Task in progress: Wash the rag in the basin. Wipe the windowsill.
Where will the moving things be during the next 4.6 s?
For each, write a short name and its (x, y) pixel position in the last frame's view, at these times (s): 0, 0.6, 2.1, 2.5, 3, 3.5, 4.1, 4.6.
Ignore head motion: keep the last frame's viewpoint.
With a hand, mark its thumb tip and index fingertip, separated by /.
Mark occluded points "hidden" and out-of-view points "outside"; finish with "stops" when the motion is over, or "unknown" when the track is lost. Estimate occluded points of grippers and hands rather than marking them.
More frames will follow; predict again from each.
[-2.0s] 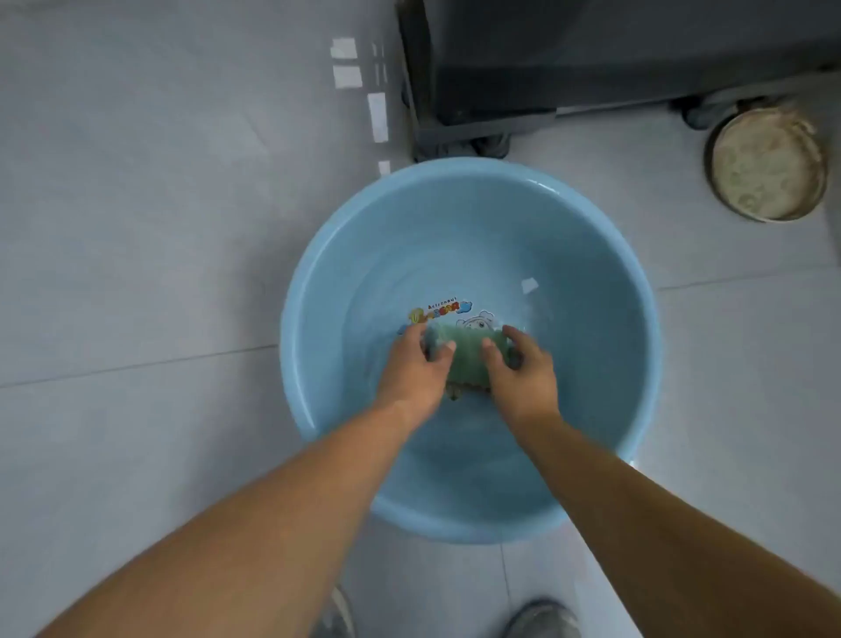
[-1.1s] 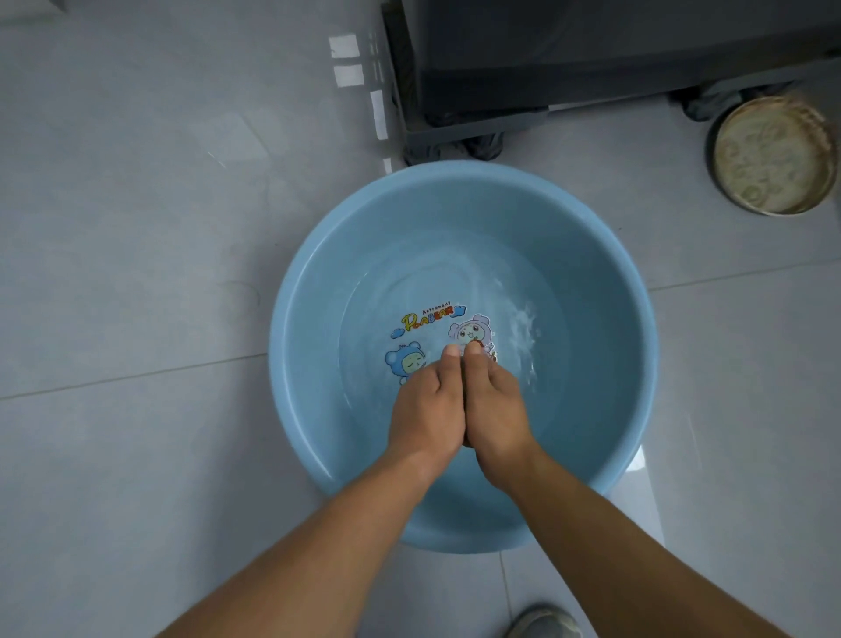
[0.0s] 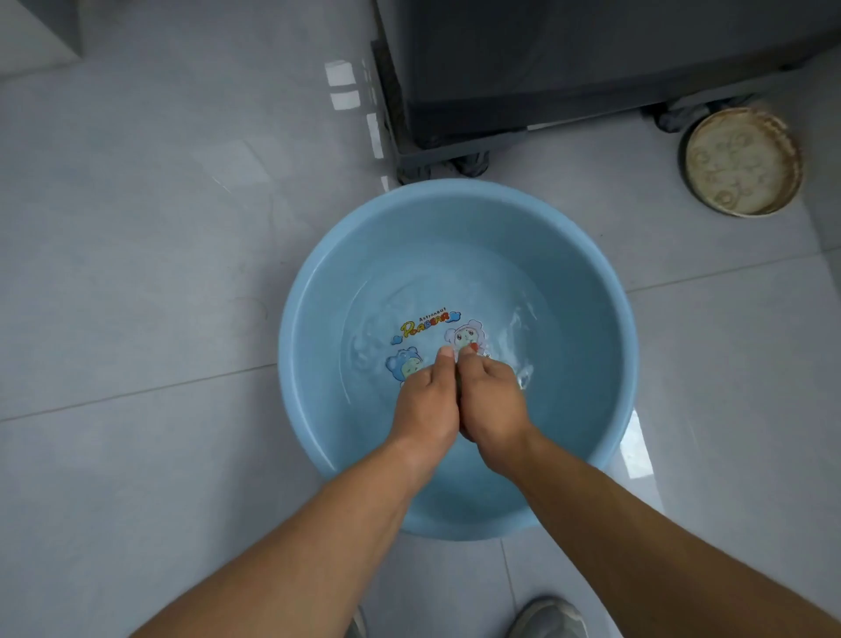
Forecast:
left hand: (447, 346)/(477, 368) outside/(677, 328) unknown

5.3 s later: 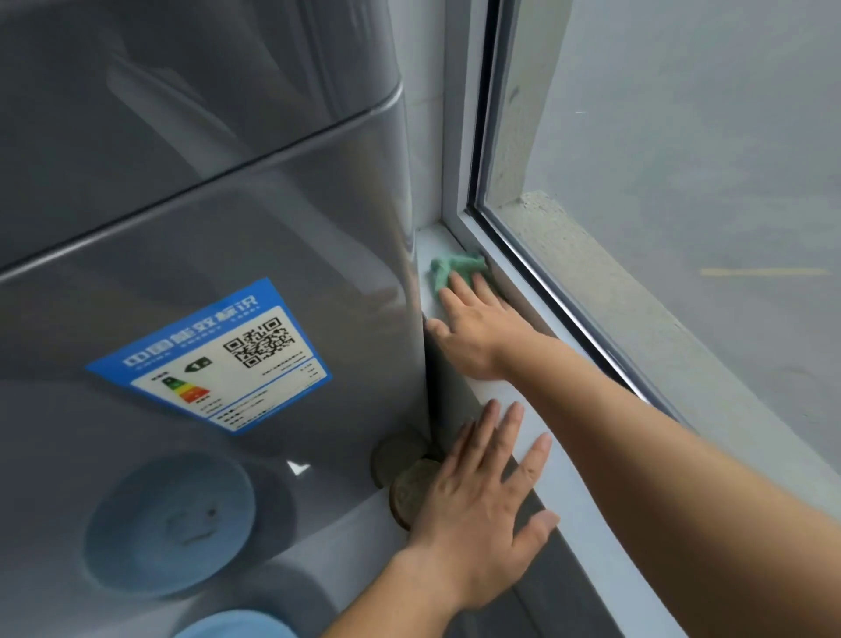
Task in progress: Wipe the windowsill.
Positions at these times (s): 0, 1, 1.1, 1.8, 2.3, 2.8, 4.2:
green rag: (457, 274) (510, 349) (528, 372) (657, 551) (635, 514) (726, 627) outside
left hand: (550, 506)/(542, 427) (539, 510)/(520, 422) (527, 501)/(505, 414) (536, 441)/(537, 398) (531, 426)/(540, 390) (577, 480)/(588, 429) outside/(694, 558)
right hand: (431, 315)/(441, 277) (504, 375)/(494, 350) (533, 399)/(520, 371) outside/(634, 543) (595, 602)/(614, 513) outside/(698, 610) outside

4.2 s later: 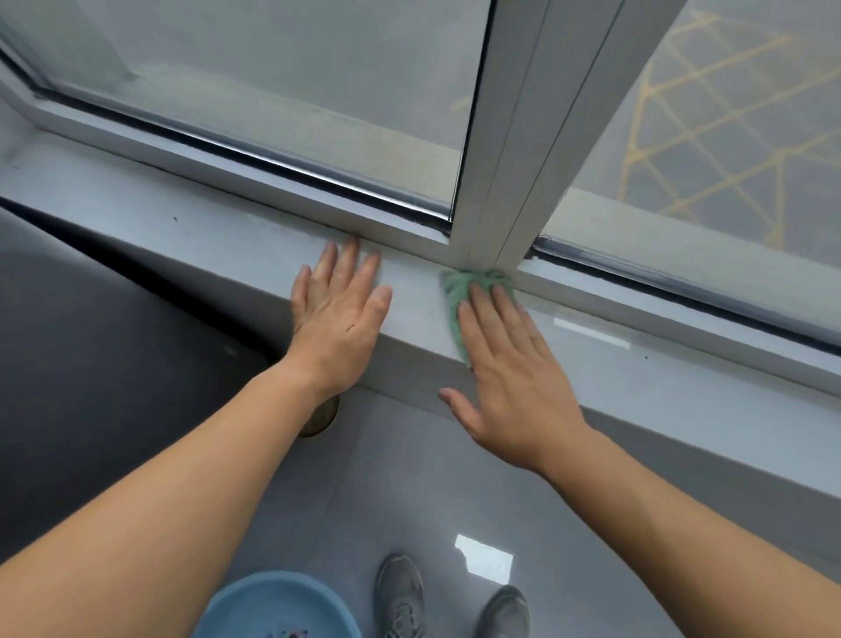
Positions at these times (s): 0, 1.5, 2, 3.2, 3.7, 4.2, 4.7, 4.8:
green rag: (478, 305) (686, 381) (783, 412) outside outside outside outside outside
left hand: (378, 288)/(376, 248) (602, 382)/(582, 326) (700, 418)/(669, 356) (833, 474)/(805, 411) outside outside outside outside
right hand: (445, 388)/(470, 302) (622, 455)/(682, 371) (703, 484)/(779, 400) outside outside outside outside outside

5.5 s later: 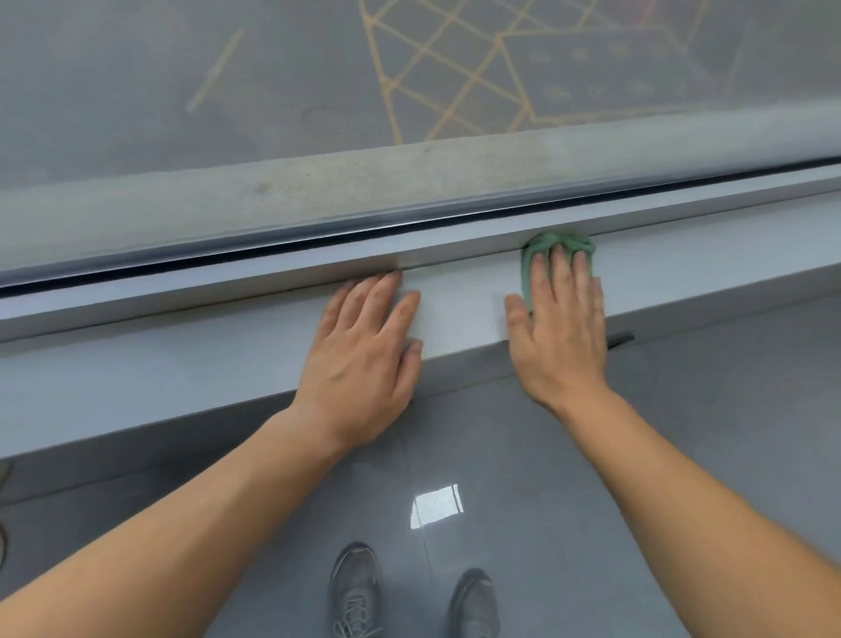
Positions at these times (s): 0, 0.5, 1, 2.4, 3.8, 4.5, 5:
green rag: (557, 263) (621, 253) (658, 253) (761, 225) outside outside outside
left hand: (411, 340)/(405, 297) (536, 315)/(514, 276) (576, 304)/(546, 263) (673, 287)/(643, 243) (819, 257)/(773, 218) outside outside
right hand: (515, 295)/(542, 255) (588, 292)/(597, 247) (643, 298)/(634, 247) (732, 261)/(732, 222) outside/(826, 213) outside outside

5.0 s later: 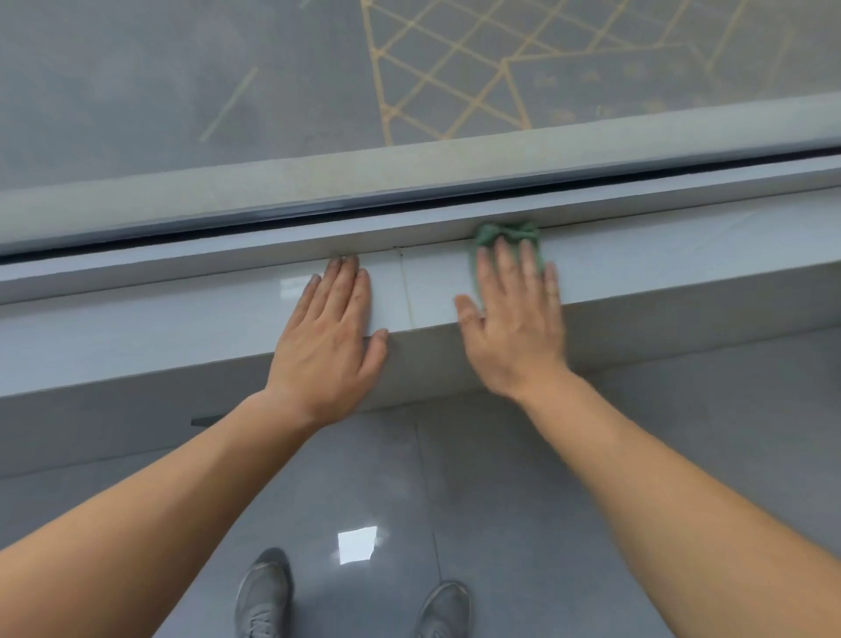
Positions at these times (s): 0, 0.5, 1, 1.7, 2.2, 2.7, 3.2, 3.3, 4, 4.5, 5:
green rag: (506, 253) (542, 251) (562, 249) (811, 206) outside outside outside outside outside outside outside
left hand: (383, 325)/(359, 266) (452, 317)/(431, 262) (500, 317)/(485, 257) (644, 302)/(621, 240) (690, 295)/(668, 231) (748, 280)/(734, 217) (798, 277)/(783, 213) (819, 276)/(805, 213) outside outside outside
right hand: (465, 294)/(491, 246) (513, 304)/(528, 252) (529, 305)/(538, 256) (776, 232)/(785, 203) (826, 226)/(837, 196) (840, 230)/outside outside outside outside outside outside

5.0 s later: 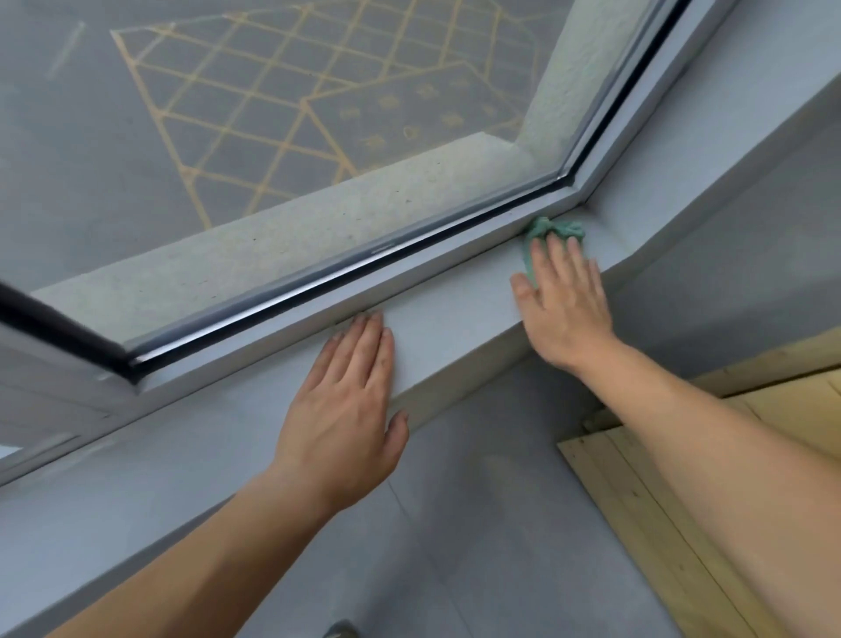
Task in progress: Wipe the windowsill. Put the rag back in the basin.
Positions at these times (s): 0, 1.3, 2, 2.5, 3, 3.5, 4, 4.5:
green rag: (553, 242) (604, 247) (571, 423) outside hidden hidden hidden hidden
left hand: (401, 409)/(382, 331) (539, 340)/(499, 289) (539, 396)/(545, 393) outside unknown
right hand: (518, 276)/(537, 239) (607, 266)/(595, 253) (597, 455)/(589, 433) outside unknown

